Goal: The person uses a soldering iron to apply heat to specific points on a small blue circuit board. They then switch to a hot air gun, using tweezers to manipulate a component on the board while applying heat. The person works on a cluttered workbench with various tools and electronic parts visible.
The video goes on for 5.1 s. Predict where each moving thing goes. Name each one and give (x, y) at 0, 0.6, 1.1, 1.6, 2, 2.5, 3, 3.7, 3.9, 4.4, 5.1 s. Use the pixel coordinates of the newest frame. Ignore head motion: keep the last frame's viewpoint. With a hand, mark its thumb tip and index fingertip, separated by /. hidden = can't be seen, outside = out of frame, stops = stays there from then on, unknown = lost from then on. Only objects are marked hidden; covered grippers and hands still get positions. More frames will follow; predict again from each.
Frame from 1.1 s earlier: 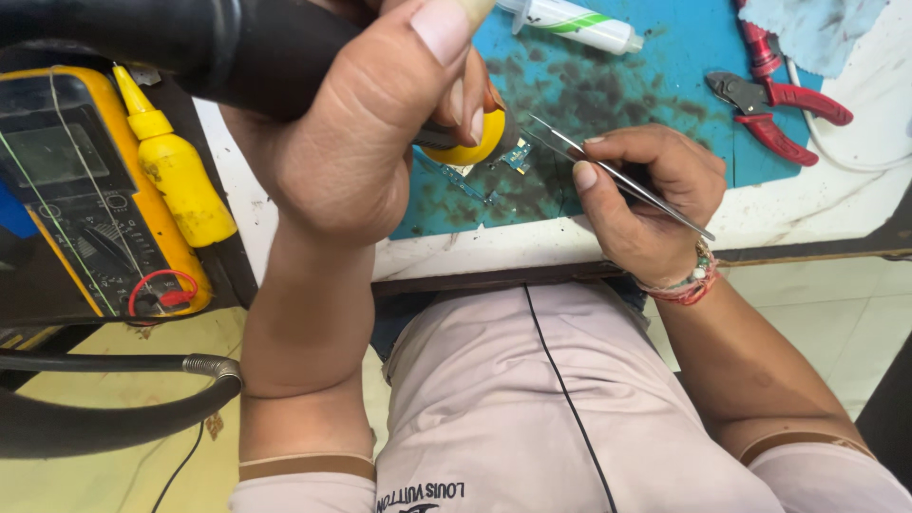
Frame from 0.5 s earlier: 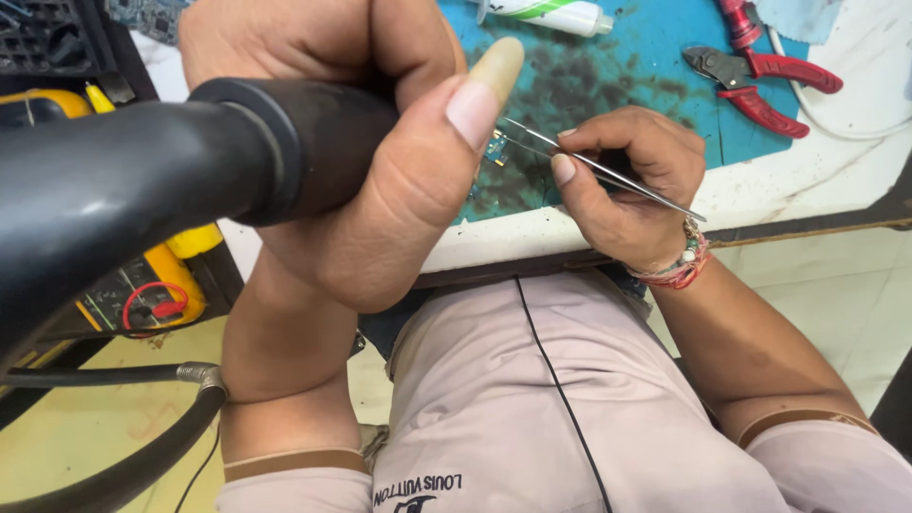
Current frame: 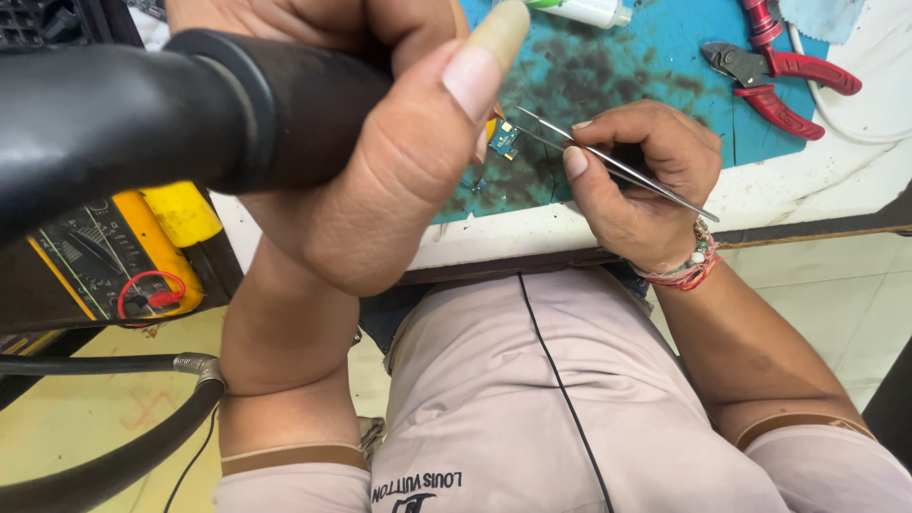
black and yellow hot air gun: (321, 114) (289, 95) (295, 94) (395, 66) (407, 44) (383, 45) outside (325, 431) (334, 421) (306, 477) outside
metal tweezers: (616, 165) (611, 160) (614, 162) (650, 165) (651, 160) (710, 88) (391, 171) outside outside outside (197, 367)
left hand: (487, 56)/(442, 146) (452, 57)/(442, 92) (457, 72)/(466, 98) (518, 70)/(501, 55) (510, 55)/(504, 81) (496, 27)/(497, 12) outside/(322, 488) outside/(355, 414) outside/(363, 406) outside/(337, 481) (304, 472)/(340, 388)
right hand: (575, 147)/(589, 139) (573, 143)/(588, 135) (571, 142)/(586, 134) (587, 138)/(600, 125) (596, 135)/(610, 124) (718, 100)/(683, 47) (449, 265)/(412, 218) (74, 300)/outside (69, 298)/outside (5, 302)/outside (286, 382)/(241, 372)

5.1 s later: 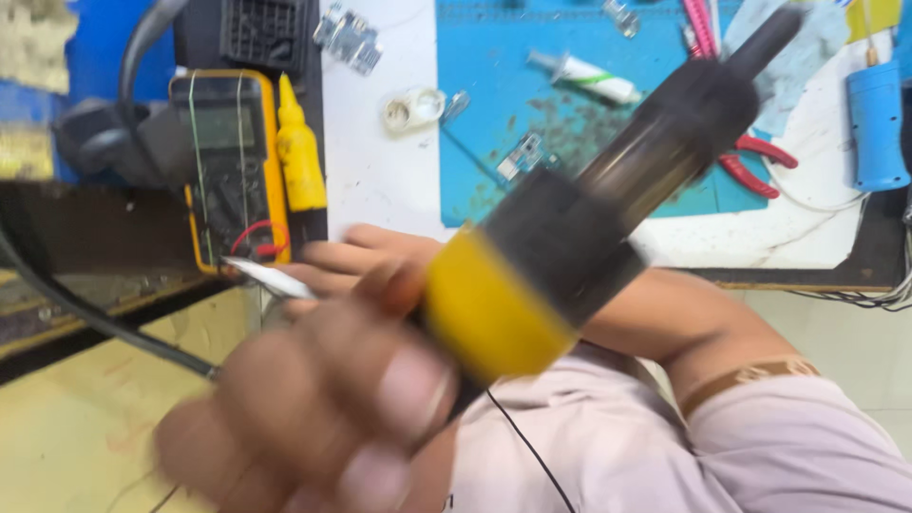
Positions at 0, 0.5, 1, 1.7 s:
black and yellow hot air gun: (506, 292) (564, 22) outside outside
metal tweezers: (271, 278) (681, 184) (648, 172) (650, 171)
left hand: (483, 189)/(492, 173) outside outside outside/(583, 7)
right hand: (336, 314)/(305, 291) (641, 171)/(646, 145) (615, 158)/(623, 144) (619, 155)/(629, 144)

